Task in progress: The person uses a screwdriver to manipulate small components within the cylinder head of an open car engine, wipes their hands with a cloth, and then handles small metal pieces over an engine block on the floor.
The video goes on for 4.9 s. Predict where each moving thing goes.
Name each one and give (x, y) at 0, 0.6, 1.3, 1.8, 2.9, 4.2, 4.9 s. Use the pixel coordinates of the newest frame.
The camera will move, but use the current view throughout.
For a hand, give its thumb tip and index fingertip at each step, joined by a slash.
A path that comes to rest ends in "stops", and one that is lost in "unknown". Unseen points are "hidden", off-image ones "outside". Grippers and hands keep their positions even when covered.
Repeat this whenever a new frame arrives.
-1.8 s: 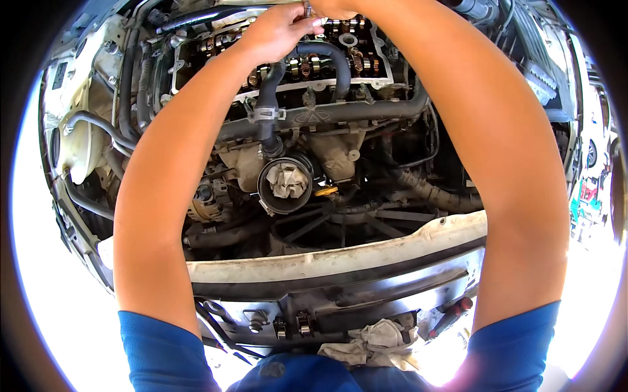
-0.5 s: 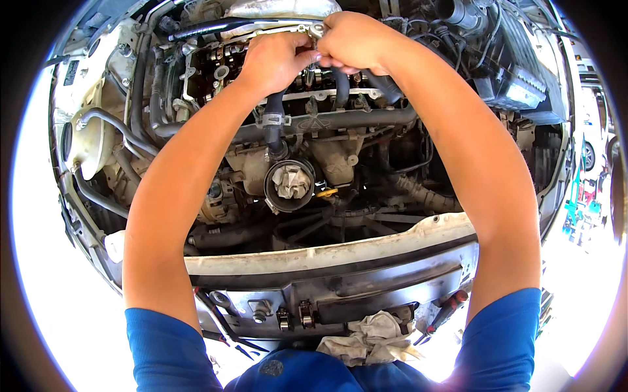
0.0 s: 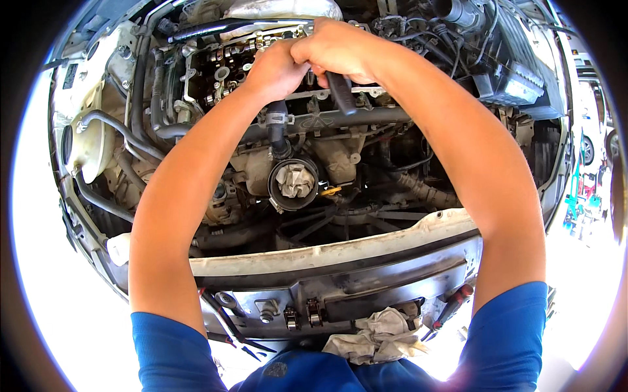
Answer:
ratchet wrench with extension and black grip: (329, 71) (317, 31) (320, 38) (356, 45) (349, 56) (492, 290) (489, 297)
stained white cloth: (371, 342) (371, 342) (371, 342) (371, 342) (371, 342) (356, 330) (352, 314)
left hand: (311, 58)/(308, 59) (328, 54)/(315, 47) (324, 55)/(314, 49) (325, 51)/(306, 54) (323, 51)/(312, 49) (369, 351)/(390, 343) (382, 333)/(382, 331)
right hand: (295, 59)/(302, 58) (344, 41)/(340, 45) (333, 39)/(334, 34) (337, 54)/(334, 48) (328, 49)/(329, 52) (472, 300)/(485, 293) (451, 290)/(471, 265)

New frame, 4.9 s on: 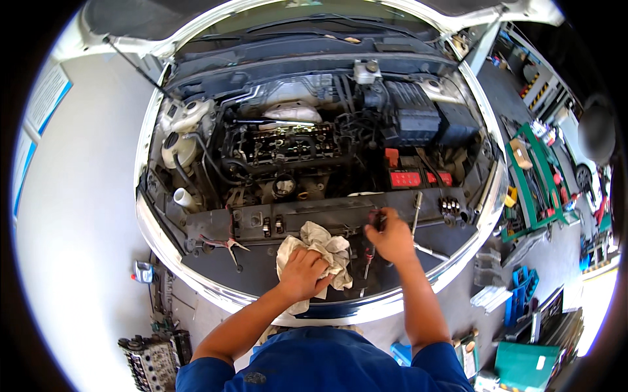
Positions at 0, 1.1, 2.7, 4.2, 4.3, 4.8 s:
red and black screwdriver: (372, 240) (339, 144) (332, 155) stops
left hand: (330, 277)/(326, 265) (320, 287)/(323, 273) (326, 284)/(326, 269) stops
right hand: (369, 226)/(383, 214) (343, 148)/(343, 143) (335, 162)/(339, 155) stops

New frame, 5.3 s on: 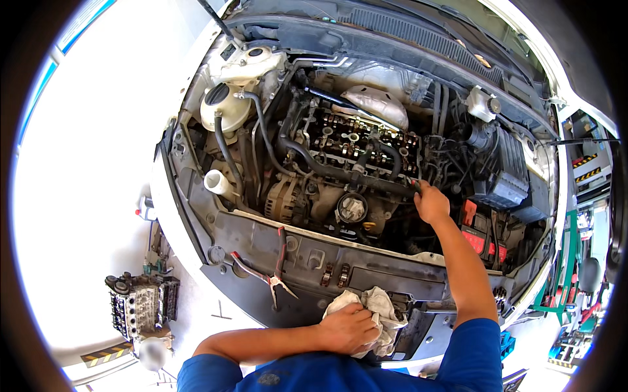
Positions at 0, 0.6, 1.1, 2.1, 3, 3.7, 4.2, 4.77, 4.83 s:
red and black screwdriver: (415, 186) (415, 187) (450, 225) (463, 320) (455, 317) stops
stained white cloth: (361, 320) (361, 321) (353, 321) (355, 336) (349, 327) (359, 330) (359, 341) stops
left hand: (368, 343)/(370, 335) (369, 345)/(372, 335) (366, 339)/(369, 329) (320, 354)/(330, 345) (205, 271)/(207, 262) (321, 142)/(323, 133) (317, 148)/(324, 135) stops
right hand: (416, 194)/(421, 184) (416, 195)/(420, 184) (462, 244)/(464, 226) (445, 326)/(465, 321) (363, 332)/(386, 330) (335, 339)/(359, 342) (335, 348)/(359, 350) stops

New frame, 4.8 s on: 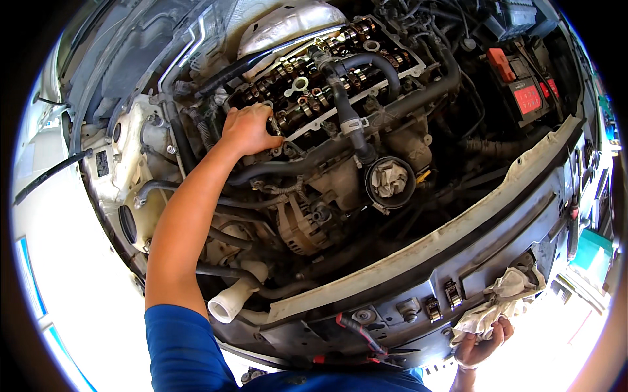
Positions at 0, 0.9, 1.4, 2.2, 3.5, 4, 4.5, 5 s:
left hand: (276, 140)/(268, 116) (274, 140)/(263, 117) (278, 142)/(267, 111) (312, 92)/(299, 94) (318, 115)/(299, 93) (303, 121)/(297, 107) (298, 119)/(293, 106) (227, 103)/(229, 94)
right hand: (472, 333)/(496, 321) (465, 338)/(491, 325) (471, 332)/(496, 320) (475, 332)/(500, 320) (472, 334)/(497, 322) (473, 332)/(498, 320) (474, 332)/(499, 319) (478, 322)/(501, 309)

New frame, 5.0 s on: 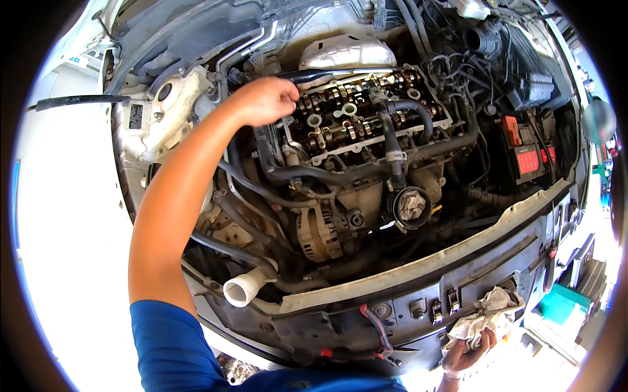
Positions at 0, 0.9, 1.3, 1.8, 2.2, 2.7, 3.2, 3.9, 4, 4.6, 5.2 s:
stained white cloth: (481, 323) (476, 313) (476, 362) (462, 351) (492, 349) (454, 353) (485, 344) (459, 329) (448, 331) (429, 332) (505, 306)
left hand: (292, 106)/(292, 98) (333, 386)/(338, 377) (466, 379)/(481, 350) (471, 343)/(476, 329) (487, 366)/(494, 347) (482, 356)/(480, 344) (492, 348)/(510, 341) (459, 308)/(476, 309) (447, 312)/(466, 300) (431, 367)/(439, 324) (425, 383)/(421, 357)
right hand: (462, 341)/(482, 331) (470, 328)/(480, 327) (486, 382)/(492, 368) (466, 378)/(503, 369) (523, 352)/(520, 346) (495, 350)/(480, 345) (507, 372)/(494, 334) (495, 346)/(492, 340) (487, 351)/(489, 347) outside/(486, 375) (505, 328)/(527, 305)

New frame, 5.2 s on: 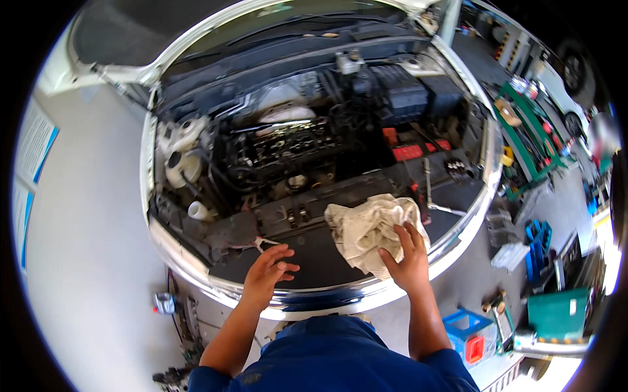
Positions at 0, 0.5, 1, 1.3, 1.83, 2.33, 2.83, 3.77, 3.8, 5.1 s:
red and black screwdriver: (418, 197) (424, 195) (421, 194) (425, 185) (417, 194) (409, 203) (399, 213) (273, 127) (274, 128) (289, 139)
left hand: (284, 263)/(286, 247) (247, 283)/(250, 274) (249, 285)/(252, 276) (262, 278)/(265, 270) (423, 195)/(411, 183) (373, 191)/(369, 178) (174, 193)/(173, 191) (265, 143)/(265, 144) (268, 143)/(268, 144) (276, 151)/(276, 152)
right hand: (382, 252)/(398, 228) (429, 207)/(435, 203) (423, 207)/(433, 202) (439, 190)/(441, 189) (428, 187)/(422, 176) (410, 216)/(403, 205) (428, 215)/(425, 206) (272, 106)/(277, 107) (270, 108)/(275, 109) (289, 125)/(293, 119)

